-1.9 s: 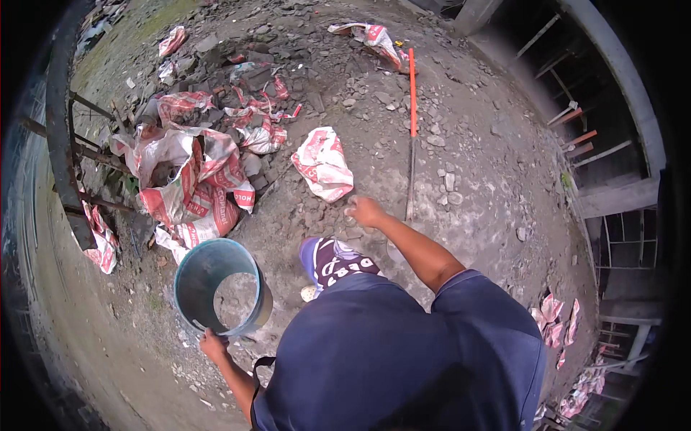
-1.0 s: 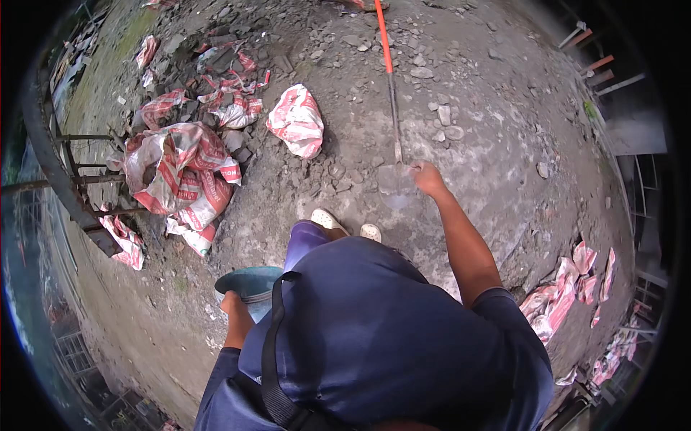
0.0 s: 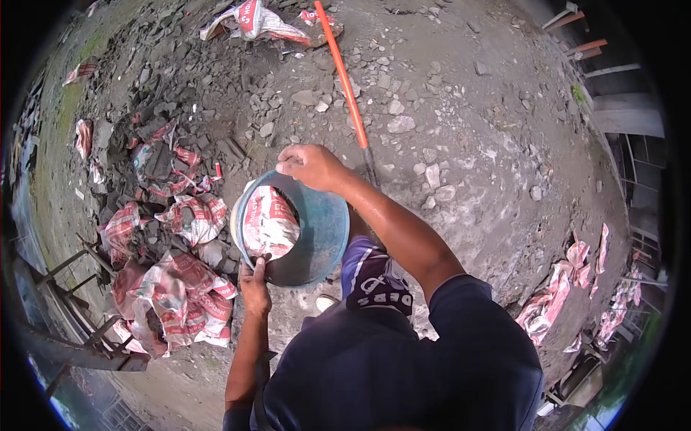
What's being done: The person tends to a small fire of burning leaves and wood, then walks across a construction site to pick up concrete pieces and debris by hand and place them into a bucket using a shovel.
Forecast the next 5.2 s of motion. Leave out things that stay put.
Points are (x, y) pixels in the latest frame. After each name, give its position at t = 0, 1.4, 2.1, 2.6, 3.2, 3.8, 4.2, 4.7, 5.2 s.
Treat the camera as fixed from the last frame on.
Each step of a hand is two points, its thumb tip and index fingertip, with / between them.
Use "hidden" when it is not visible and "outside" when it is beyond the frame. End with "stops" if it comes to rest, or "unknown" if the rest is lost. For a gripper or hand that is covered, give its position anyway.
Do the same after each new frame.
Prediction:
blue bottomless plastic bucket: (292, 228) (201, 195) (195, 188) (173, 110) (220, 2) outside outside outside outside
shovel with orange handle: (361, 140) (483, 133) (549, 8) outside outside outside outside outside outside
left hand: (261, 258)/(261, 253) (185, 224)/(188, 225) (179, 194)/(183, 193) (150, 113)/(153, 115) (192, 3)/(194, 5) outside outside outside outside
right hand: (287, 170)/(291, 160) (470, 120)/(472, 132) outside outside outside outside outside outside outside

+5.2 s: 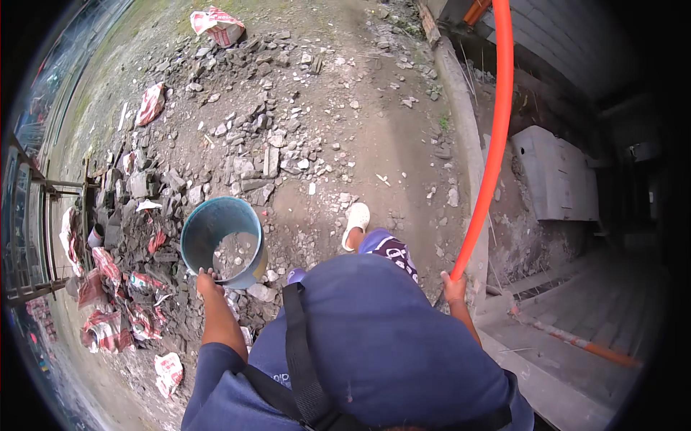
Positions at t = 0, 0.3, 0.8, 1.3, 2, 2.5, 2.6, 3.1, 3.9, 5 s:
blue bottomless plastic bucket: (223, 242) (234, 236) (242, 197) (243, 63) (257, 68) (245, 20) (242, 22) (320, 22) (251, 21) (262, 4)
shovel with orange handle: (460, 269) (452, 167) (417, 55) (391, 6) outside outside outside outside outside outside
left hand: (200, 270)/(204, 269) (212, 222)/(215, 224) (232, 139)/(232, 143) (232, 25)/(233, 28) (253, 17)/(256, 17) outside outside outside outside outside
right hand: (443, 273)/(447, 277) (437, 181)/(441, 185) (413, 72)/(416, 75) (387, 23)/(389, 23) outside outside outside outside outside outside

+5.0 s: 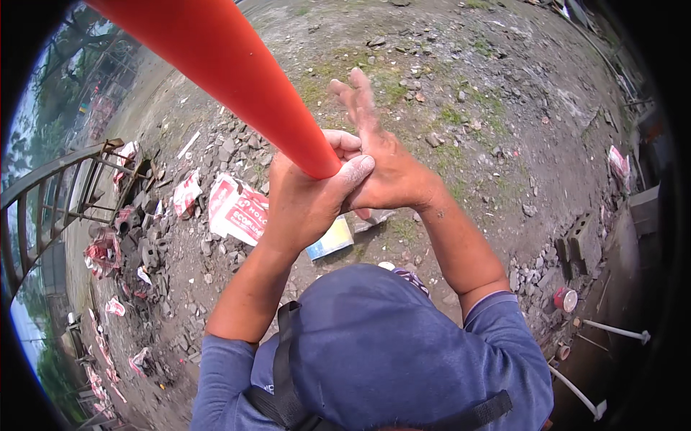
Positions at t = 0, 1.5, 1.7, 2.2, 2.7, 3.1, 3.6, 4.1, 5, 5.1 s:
blue bottomless plastic bucket: (330, 238) (330, 238) (330, 238) (330, 238) (330, 238) (330, 238) (330, 238) (330, 238) (275, 179) (266, 171)
shovel with orange handle: (318, 164) (333, 190) (319, 157) (223, 83) (305, 111) (294, 127) (276, 153) stops
red and white Holcim cement sack: (238, 210) (238, 210) (238, 210) (238, 210) (238, 210) (238, 210) (237, 213) (246, 223) stops
left hand: (365, 160)/(361, 150) (217, 233)/(213, 238) (191, 284)/(202, 289) (186, 250)/(196, 256) (187, 252)/(196, 258) (202, 225)/(206, 234) (236, 277)/(243, 284) (233, 234)/(232, 243) (218, 240)/(226, 243) (218, 238)/(226, 242)
right hand: (334, 199)/(362, 73) (345, 153)/(351, 144) (326, 110)/(333, 115) (206, 53)/(214, 52) (328, 96)/(330, 100) (313, 132)/(317, 134) (223, 189)/(230, 186) (246, 220)/(236, 222) (264, 173)/(269, 172) (257, 167)/(262, 165)

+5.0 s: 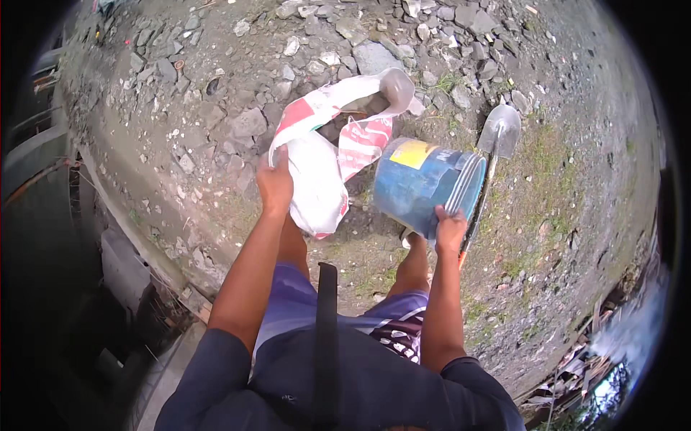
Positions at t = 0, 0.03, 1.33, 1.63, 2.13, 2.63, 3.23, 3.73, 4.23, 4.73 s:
blue bottomless plastic bucket: (429, 187) (444, 181) (399, 101) (407, 131) (391, 127) (374, 135) (358, 144) stops
red and white Holcim cement sack: (329, 156) (335, 150) (337, 145) (334, 140) (340, 141) (326, 141) (293, 188) (270, 199) (261, 190) (345, 113)
left hand: (277, 146)/(280, 153) (282, 146)/(284, 153) (301, 124)/(310, 144) (302, 113)/(309, 136) (319, 126)/(319, 143) (323, 169)/(327, 176) (260, 174)/(271, 184) (247, 192)/(255, 197) (243, 181)/(247, 183) (266, 176)/(261, 173)
right hand: (439, 206)/(441, 206) (453, 203)/(454, 203) (451, 119)/(459, 123) (461, 164)/(468, 168) (383, 169)/(401, 169) (331, 161)/(341, 155) (423, 133)/(428, 133) (382, 137)/(387, 134) (377, 124)/(375, 127) (371, 135)/(367, 132)

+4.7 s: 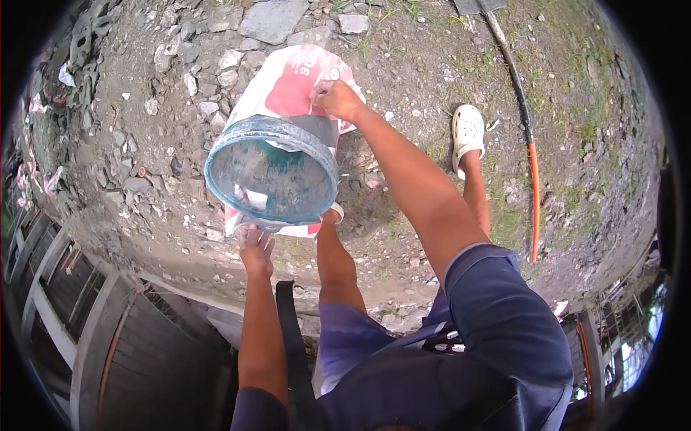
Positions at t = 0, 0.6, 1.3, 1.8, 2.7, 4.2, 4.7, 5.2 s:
blue bottomless plastic bucket: (272, 172) (279, 132) (260, 126) stops
shovel with orange handle: (529, 131) (529, 131) (542, 120) (519, 94) (498, 342) (416, 327) (380, 317) (370, 345)
red and white Holcim cement sack: (294, 92) (288, 214) (311, 96) (305, 115) stops
left hand: (253, 228)/(252, 224) (281, 203)/(282, 205) (263, 228)/(278, 215) (450, 197)/(433, 199) (364, 340)/(360, 326) (418, 321)/(416, 321) (378, 302)/(376, 304) (356, 315)/(355, 319)
right hand: (316, 101)/(313, 101) (349, 116)/(361, 93) (521, 123)/(529, 121) (517, 116)/(520, 112) (488, 368)/(491, 366) (473, 391)/(479, 388) (448, 383)/(452, 383) (444, 371)/(448, 371)

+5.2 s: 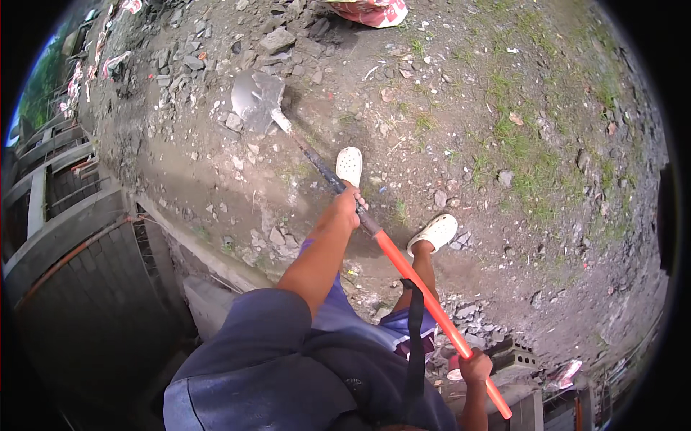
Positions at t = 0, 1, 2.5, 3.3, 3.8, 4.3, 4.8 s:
shovel with orange handle: (369, 224) (307, 155) (450, 103) (479, 103) (349, 32) hidden (117, 79)
left hand: (360, 191)/(357, 195) (304, 131)/(302, 132) (454, 66)/(450, 69) (487, 71)/(484, 75) outside/(329, 14) unknown
right hand: (466, 357)/(472, 360) (394, 288)/(403, 290) (492, 325)/(495, 326) (496, 321)/(500, 323) unknown

